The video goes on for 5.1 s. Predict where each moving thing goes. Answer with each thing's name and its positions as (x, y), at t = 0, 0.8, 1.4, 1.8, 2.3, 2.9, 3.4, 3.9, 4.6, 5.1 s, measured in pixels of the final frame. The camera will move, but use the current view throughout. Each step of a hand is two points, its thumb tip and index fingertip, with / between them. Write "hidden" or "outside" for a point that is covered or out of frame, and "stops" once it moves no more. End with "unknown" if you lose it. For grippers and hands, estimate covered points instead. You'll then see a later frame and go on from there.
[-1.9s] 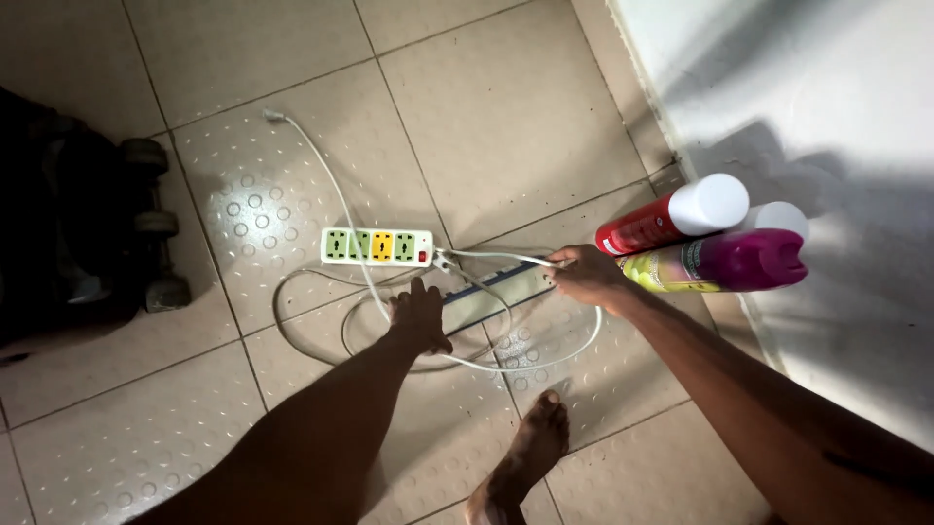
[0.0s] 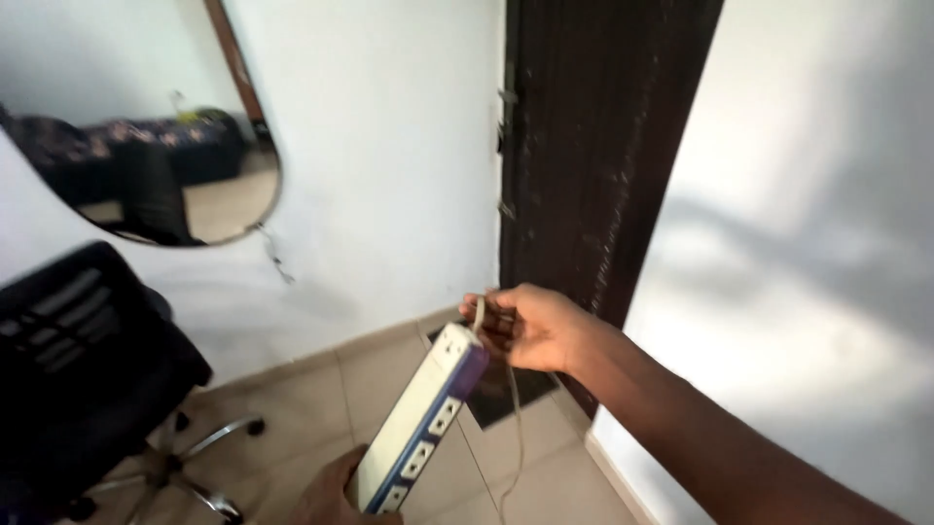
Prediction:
cream and purple power strip with cord: (420, 423) outside outside outside outside hidden hidden hidden hidden hidden
right hand: (491, 301)/(474, 309) (494, 508)/(516, 502) outside outside outside outside outside unknown

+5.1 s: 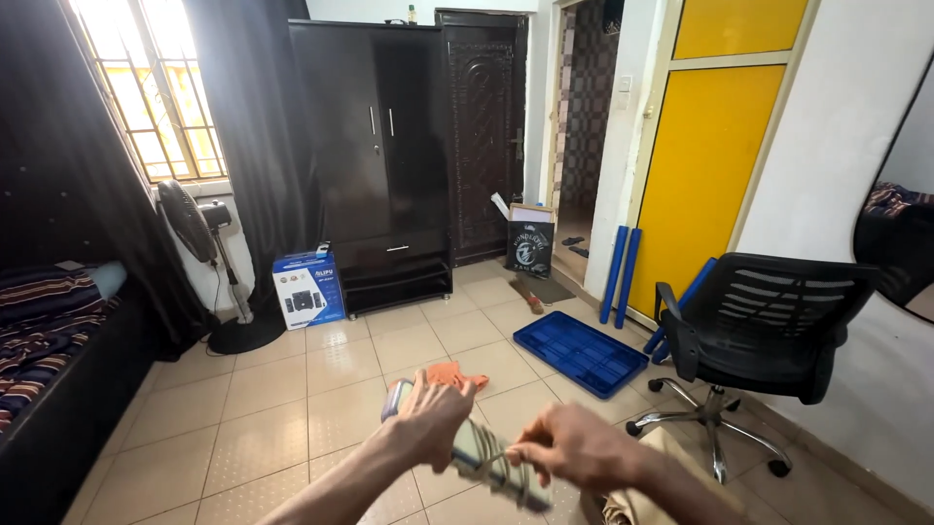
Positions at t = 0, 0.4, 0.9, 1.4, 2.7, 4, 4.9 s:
cream and purple power strip with cord: (470, 448) (568, 479) (490, 357) (472, 467) (532, 391) (501, 367) (490, 250)
left hand: (439, 470)/(461, 382) (482, 502)/(516, 382) (478, 404)/(456, 359) (468, 427)/(463, 469) (466, 431)/(469, 386) (495, 378)/(471, 350) (442, 268)/(447, 256)
right hand: (511, 451)/(515, 461) (538, 408)/(539, 412) (499, 450)/(491, 457) (504, 445)/(501, 448) (506, 469)/(485, 494) (509, 311)/(504, 320) unknown

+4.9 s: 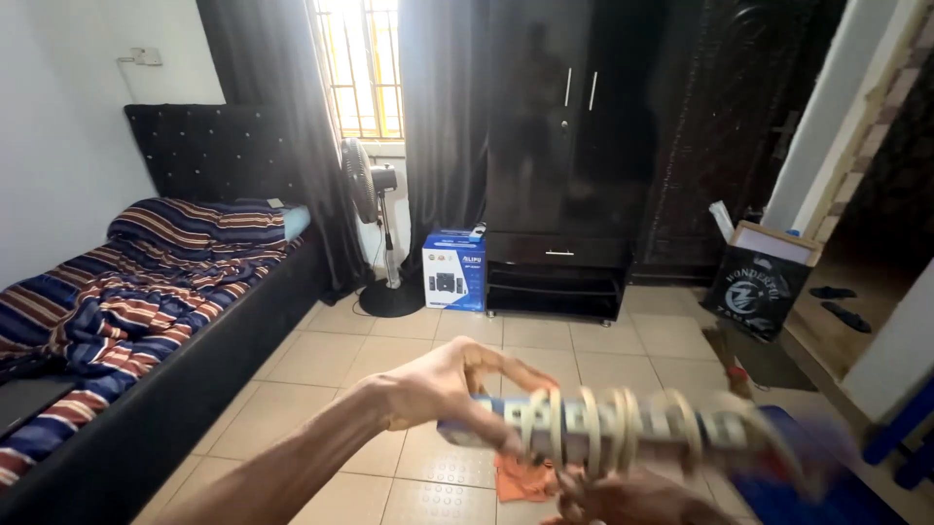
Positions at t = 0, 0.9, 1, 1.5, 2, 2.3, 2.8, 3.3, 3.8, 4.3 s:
cream and purple power strip with cord: (628, 432) (457, 316) (461, 306) (470, 263) (473, 246) (470, 233) (473, 215) (471, 196) (456, 201) (459, 220)
left hand: (504, 449)/(537, 397) (439, 309)/(450, 328) (445, 298)/(457, 316) (451, 253)/(462, 267) (461, 233)/(465, 246) (458, 222)/(468, 229) (463, 213)/(471, 219) (471, 192)/(473, 198) (457, 202)/(458, 207) (453, 234)/(454, 239)

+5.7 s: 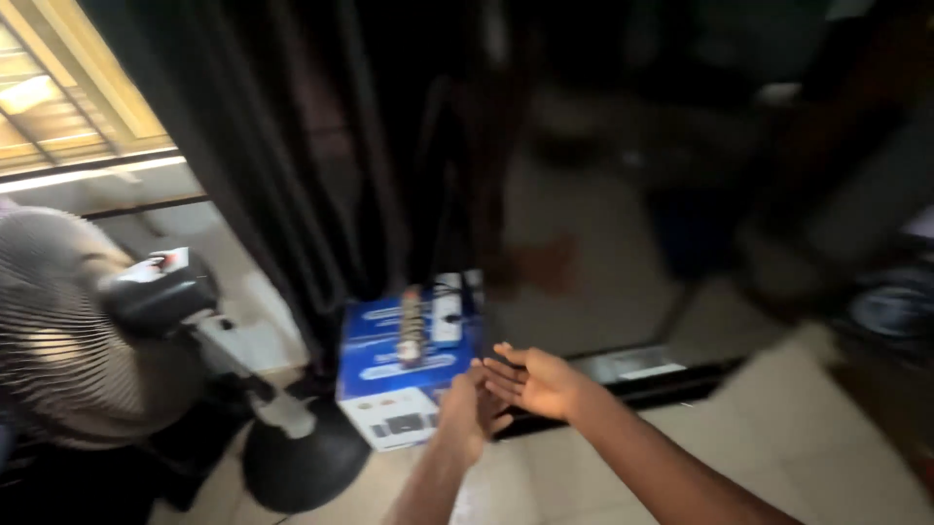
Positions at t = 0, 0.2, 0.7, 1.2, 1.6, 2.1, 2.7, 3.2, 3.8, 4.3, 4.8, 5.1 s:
left hand: (478, 367)/(493, 374) (578, 363)/(586, 377) outside outside outside outside outside outside outside outside unknown
right hand: (507, 355)/(499, 355) (632, 367)/(618, 360) outside outside outside outside outside outside outside outside unknown

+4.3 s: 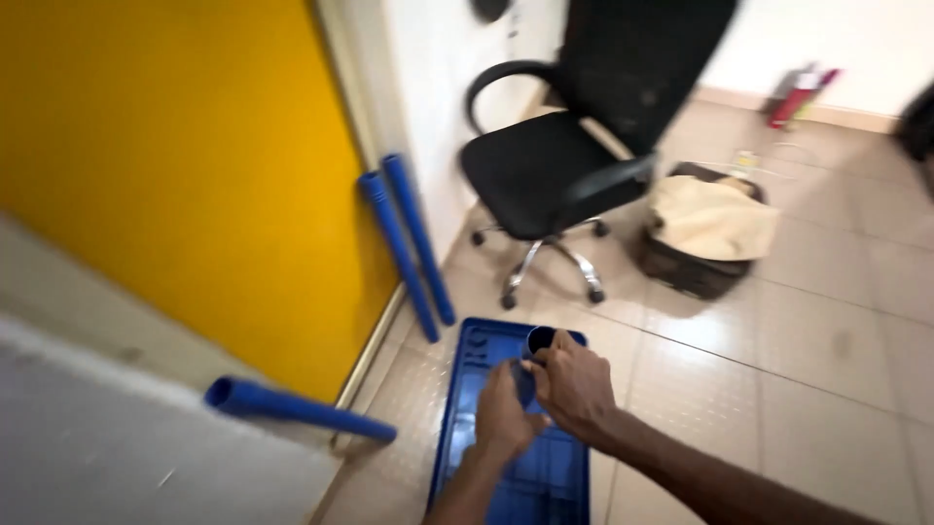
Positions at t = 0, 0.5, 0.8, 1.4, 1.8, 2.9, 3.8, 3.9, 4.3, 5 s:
blue plastic table leg: (534, 372) (648, 362) (745, 340) (901, 350) outside (825, 384) (875, 345) (894, 348) outside outside
left hand: (543, 410)/(507, 358) (851, 351)/(787, 301) outside outside outside outside outside outside outside outside
right hand: (527, 365)/(539, 362) (858, 386)/(911, 313) outside outside outside outside outside outside outside outside

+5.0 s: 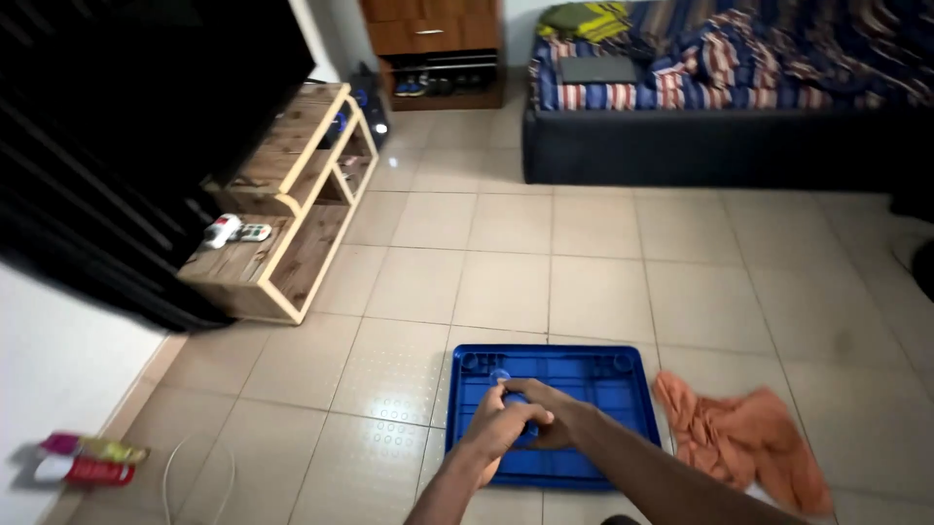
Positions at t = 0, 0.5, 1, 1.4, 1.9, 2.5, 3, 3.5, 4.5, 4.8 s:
blue plastic table leg: (512, 410) (491, 383) (462, 342) (447, 323) (443, 312) (447, 310) (453, 302) (472, 290) (478, 273) (479, 272)
left hand: (550, 417)/(506, 385) (509, 382)/(481, 364) (466, 353)/(453, 337) (443, 338)/(438, 313) (435, 319)/(433, 307) (440, 308)/(446, 322) (459, 289)/(455, 300) (478, 264)/(482, 284) (476, 271)/(483, 289) (474, 275)/(481, 289)
right hand: (510, 440)/(497, 389) (484, 355)/(482, 383) (450, 369)/(461, 352) (451, 326)/(444, 338) (422, 350)/(442, 316) (428, 345)/(447, 312) (443, 330)/(458, 301) (463, 298)/(476, 300) (507, 261)/(491, 268) (504, 261)/(487, 267)

